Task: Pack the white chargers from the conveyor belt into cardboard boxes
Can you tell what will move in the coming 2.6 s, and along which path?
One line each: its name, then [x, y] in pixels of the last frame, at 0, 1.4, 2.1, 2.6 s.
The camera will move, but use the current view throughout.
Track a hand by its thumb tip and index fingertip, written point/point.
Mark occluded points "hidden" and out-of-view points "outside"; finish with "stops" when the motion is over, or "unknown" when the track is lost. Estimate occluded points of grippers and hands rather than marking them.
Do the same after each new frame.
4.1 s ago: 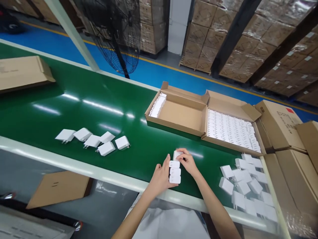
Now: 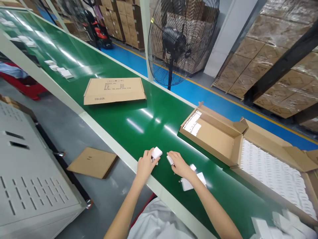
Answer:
stack of white chargers: [157, 153] [189, 184] [196, 183] [205, 187]
left hand: [158, 158]/[154, 150] [186, 196]/[192, 170] [193, 197]/[196, 170] [188, 174]/[189, 166]
right hand: [173, 165]/[165, 154] [206, 182]/[199, 170] [195, 203]/[192, 171] [203, 195]/[210, 173]

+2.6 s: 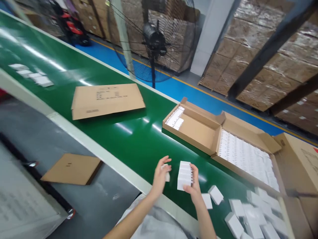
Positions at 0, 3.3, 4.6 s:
closed printed cardboard box: [107, 100] outside outside
right hand: [182, 184]/[190, 163] outside unknown

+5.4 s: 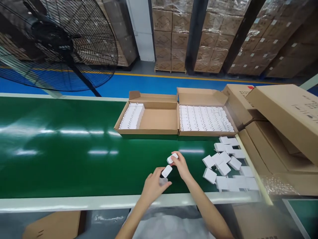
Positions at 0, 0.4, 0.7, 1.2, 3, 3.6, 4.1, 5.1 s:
stack of white chargers: [167, 171] [170, 172] [172, 179] [164, 174] [170, 176] [178, 178] [191, 176] [160, 165]
left hand: [167, 178]/[167, 169] [168, 174]/[165, 169] [171, 180]/[174, 175] [163, 180]/[168, 166] [169, 183]/[171, 164] [178, 189]/[173, 160] [192, 190]/[189, 160] [166, 178]/[158, 153]
right hand: [173, 157]/[173, 154] [170, 160]/[171, 159] [167, 161]/[170, 154] [212, 165]/[199, 155] [222, 141]/[221, 131] [209, 173]/[213, 165] [196, 165]/[193, 158] [162, 180]/[155, 153]

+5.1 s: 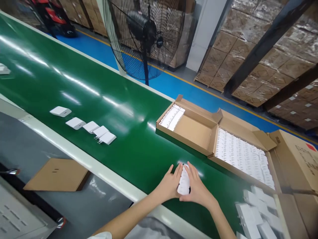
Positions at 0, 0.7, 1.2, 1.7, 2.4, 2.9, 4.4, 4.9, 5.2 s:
white wiping cloth: hidden [190, 194] [192, 191] [215, 212] [145, 190] [134, 202] hidden hidden hidden
stack of white chargers: [184, 181] [204, 190] [214, 209] [195, 163] [181, 128] hidden [179, 127] stops
stack of white chargers: hidden hidden hidden hidden hidden hidden [155, 186] [157, 184] [163, 191]
left hand: [183, 196]/[186, 167] [182, 196]/[194, 190] [192, 198]/[193, 177] [198, 212]/[218, 203] [137, 196]/[146, 188] [131, 190]/[138, 189] [155, 194]/[153, 169] [162, 195]/[152, 167] [166, 197]/[166, 175]
right hand: [182, 198]/[184, 165] [209, 200]/[205, 172] [226, 204]/[210, 180] unknown

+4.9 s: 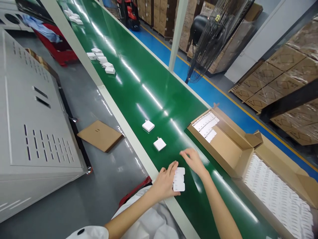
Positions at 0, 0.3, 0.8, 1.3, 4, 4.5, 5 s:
white wiping cloth: hidden hidden hidden [176, 182] hidden hidden [167, 177]
stack of white chargers: [179, 180] [181, 188] [182, 180] [194, 184] [222, 125] [217, 128] [218, 129]
left hand: [179, 193]/[179, 163] [182, 197]/[187, 175] [179, 190]/[183, 165] [190, 197]/[197, 174] unknown
right hand: [177, 152]/[177, 154] [155, 141]/[161, 138] [191, 163]/[185, 163] [193, 205]/[198, 169] [217, 128]/[226, 119] [222, 124]/[222, 123] [227, 138]/[223, 136]

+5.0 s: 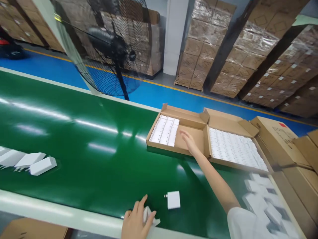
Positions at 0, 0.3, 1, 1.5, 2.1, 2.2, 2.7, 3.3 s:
white wiping cloth: [151, 217] [176, 216] [188, 217] hidden hidden hidden hidden hidden
stack of white chargers: hidden [179, 198] [196, 207] [206, 210] [220, 219] [223, 217] [211, 214] [211, 206]
left hand: [150, 211]/[149, 200] [174, 202]/[176, 190] [184, 214]/[193, 200] [201, 214]/[201, 191] [219, 231]/[223, 200] [220, 233]/[225, 197] [210, 229]/[215, 196] [209, 222]/[207, 187]
right hand: [181, 134]/[178, 133] [247, 219]/[247, 206] [236, 221]/[238, 209] [204, 196]/[201, 199] [229, 206]/[223, 201] [230, 202]/[223, 198] [215, 192]/[216, 185] [212, 233]/[207, 188]

